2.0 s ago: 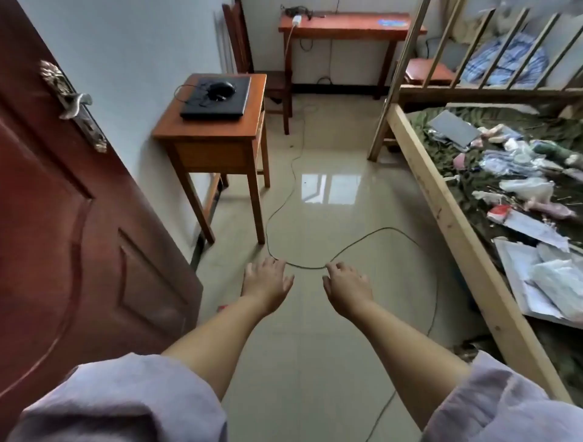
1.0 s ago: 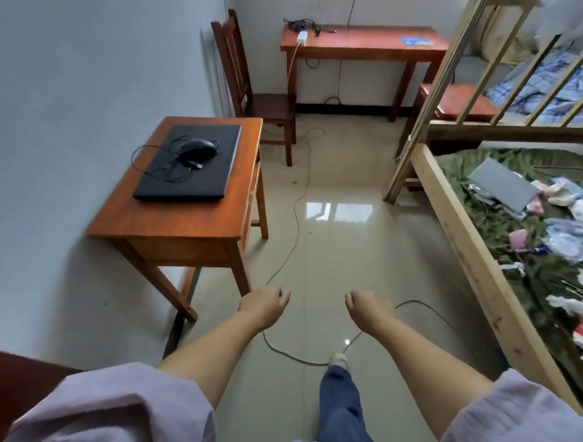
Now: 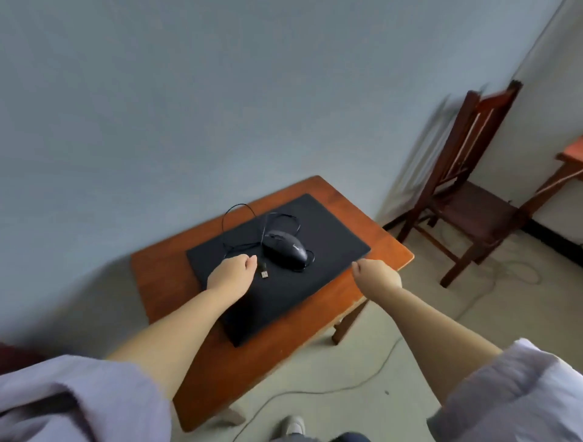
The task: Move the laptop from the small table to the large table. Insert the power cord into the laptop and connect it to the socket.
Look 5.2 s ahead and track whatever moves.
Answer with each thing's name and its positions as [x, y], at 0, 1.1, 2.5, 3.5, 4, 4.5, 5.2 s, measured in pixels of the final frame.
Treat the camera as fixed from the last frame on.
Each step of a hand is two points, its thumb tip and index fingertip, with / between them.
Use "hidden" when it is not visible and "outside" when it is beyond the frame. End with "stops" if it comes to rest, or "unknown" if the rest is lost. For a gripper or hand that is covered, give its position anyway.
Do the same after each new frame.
black laptop: [278, 266] [283, 267] outside outside outside outside outside
left hand: [251, 254]/[244, 275] [197, 274]/[203, 300] [573, 232]/[543, 239] outside outside outside outside
right hand: [362, 262]/[362, 278] [329, 212]/[335, 225] outside outside outside outside outside

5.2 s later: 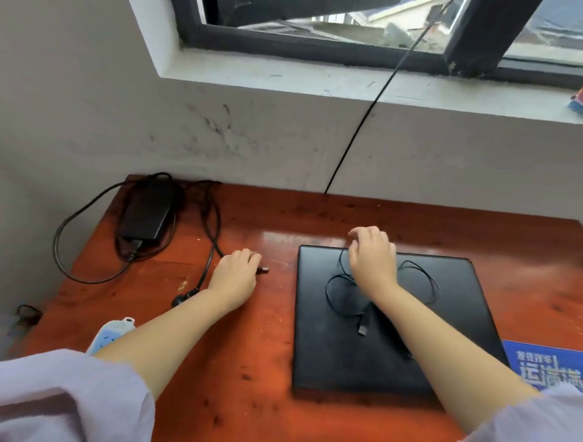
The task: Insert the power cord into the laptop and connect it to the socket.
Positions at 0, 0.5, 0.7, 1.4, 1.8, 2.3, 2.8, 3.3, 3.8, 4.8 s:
black laptop: [394, 321] [387, 314] [384, 311] [381, 301] [378, 297] [375, 307] [374, 319] [263, 402] stops
black charger cable with barrel connector: [251, 269] [267, 256] [277, 254] [287, 243] [290, 242] [282, 256] [269, 262] [205, 293] stops
black power cord with mains plug: [182, 300] [182, 300] [182, 300] [182, 300] [182, 300] [182, 300] [182, 300] [186, 302] [113, 325] [105, 329]
left hand: [251, 272]/[255, 257] [271, 256]/[271, 252] [282, 254]/[284, 252] [292, 244]/[295, 242] [297, 244]/[297, 244] [292, 262]/[288, 257] [269, 272]/[271, 260] [133, 329]/[131, 306] [127, 352]/[101, 345] [121, 360]/[89, 356]
right hand: [356, 243]/[353, 235] [301, 236]/[310, 250] [302, 232]/[313, 251] [313, 219]/[325, 239] [314, 217]/[323, 238] [303, 233]/[314, 251] [305, 251]/[307, 250] [188, 283]/[201, 302] [113, 317]/[112, 318] [101, 323]/[94, 325]

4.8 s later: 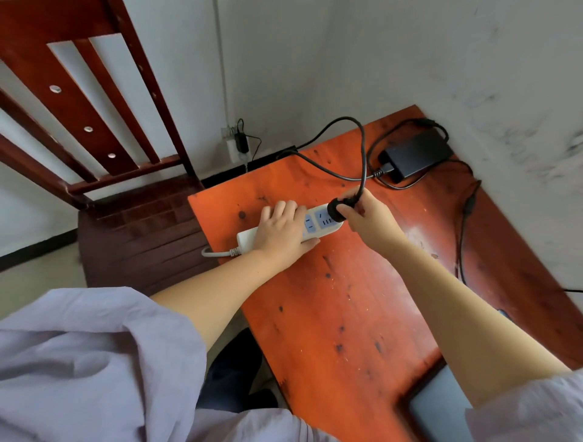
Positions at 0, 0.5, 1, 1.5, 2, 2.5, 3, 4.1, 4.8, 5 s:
black power cord with mains plug: [338, 210] [334, 211] [329, 212] [330, 210] [328, 213] stops
right hand: [343, 204]/[340, 202] [339, 207]/[337, 205] [329, 208]/[330, 205] [327, 205]/[331, 203] [326, 211]/[329, 209] [323, 211]/[328, 208] [328, 212]/[329, 211] [323, 210]/[329, 209] [324, 211]/[330, 211] [321, 215]/[328, 213]

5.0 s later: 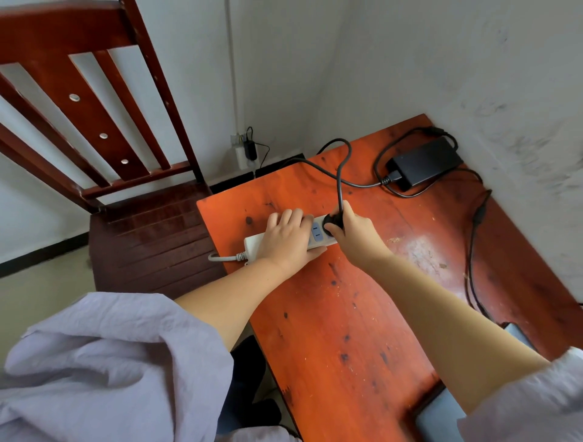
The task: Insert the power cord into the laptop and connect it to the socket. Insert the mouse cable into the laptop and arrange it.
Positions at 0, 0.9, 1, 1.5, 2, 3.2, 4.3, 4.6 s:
black laptop: [445, 417] [445, 417] [445, 417] [445, 417] [445, 417] [445, 417] outside outside
left hand: [324, 243]/[307, 216] [417, 331]/[434, 308] [445, 367]/[465, 344] outside/[522, 427] outside outside outside outside
right hand: [327, 223]/[334, 221] [493, 382]/[496, 366] [529, 439]/[528, 422] outside outside outside outside outside

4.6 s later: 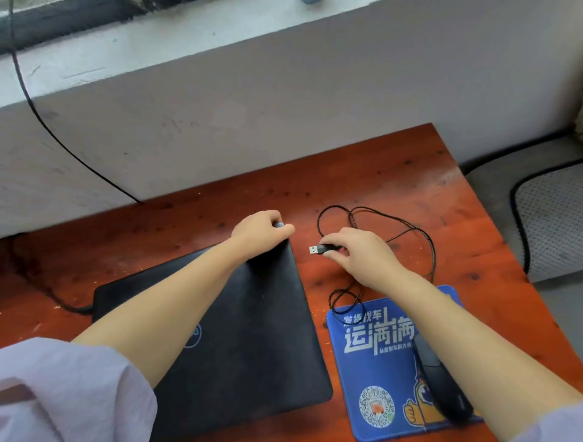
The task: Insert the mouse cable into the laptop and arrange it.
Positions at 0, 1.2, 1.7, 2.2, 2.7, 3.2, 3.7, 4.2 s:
black laptop: [211, 339] [209, 345] [209, 345] [210, 343] [212, 340] [210, 333] [220, 354] [220, 354]
thin black mouse USB cable: [360, 246] [346, 260] [344, 260] [344, 260] [345, 260] [363, 239] stops
left hand: [287, 227]/[276, 234] [286, 225]/[277, 233] [286, 224]/[276, 232] [287, 226]/[277, 232] [288, 228]/[278, 236] [295, 237]/[288, 237] [293, 270]/[288, 254] outside
right hand: [324, 250]/[319, 241] [301, 249]/[294, 238] [301, 249]/[293, 238] [296, 253]/[291, 241] [342, 306]/[323, 295] [377, 275]/[360, 259] [409, 320]/[392, 287] outside

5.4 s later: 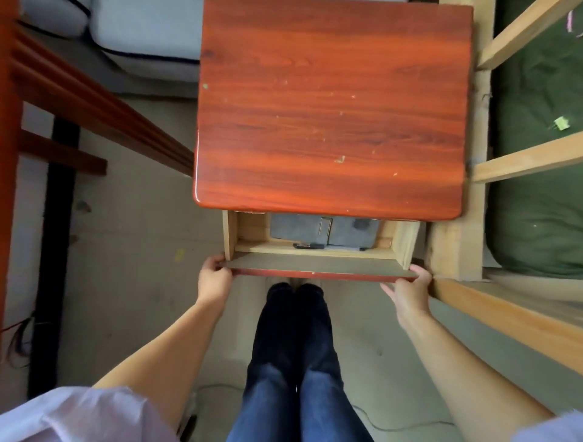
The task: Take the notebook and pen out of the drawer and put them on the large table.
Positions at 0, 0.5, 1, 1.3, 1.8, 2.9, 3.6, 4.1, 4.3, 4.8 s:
wooden drawer with red front: [319, 251] [321, 251] [321, 251] [321, 251] [318, 250] [324, 226] hidden hidden hidden hidden
gray ring-bound notebook: [324, 231] [324, 231] [327, 232] [340, 243] [289, 317] [290, 268] hidden hidden hidden outside
black pen: [325, 247] [325, 247] [327, 248] [416, 275] [395, 291] [442, 259] hidden hidden hidden outside
left hand: [224, 274]/[227, 256] [257, 256]/[257, 239] [295, 208]/[280, 204] [305, 226]/[303, 226] [269, 314]/[264, 316] [277, 275]/[265, 275] unknown
right hand: [397, 285]/[408, 263] [367, 263]/[361, 253] [342, 252]/[336, 253] [406, 293]/[396, 293] [376, 301]/[372, 273] [414, 264]/[402, 235] unknown

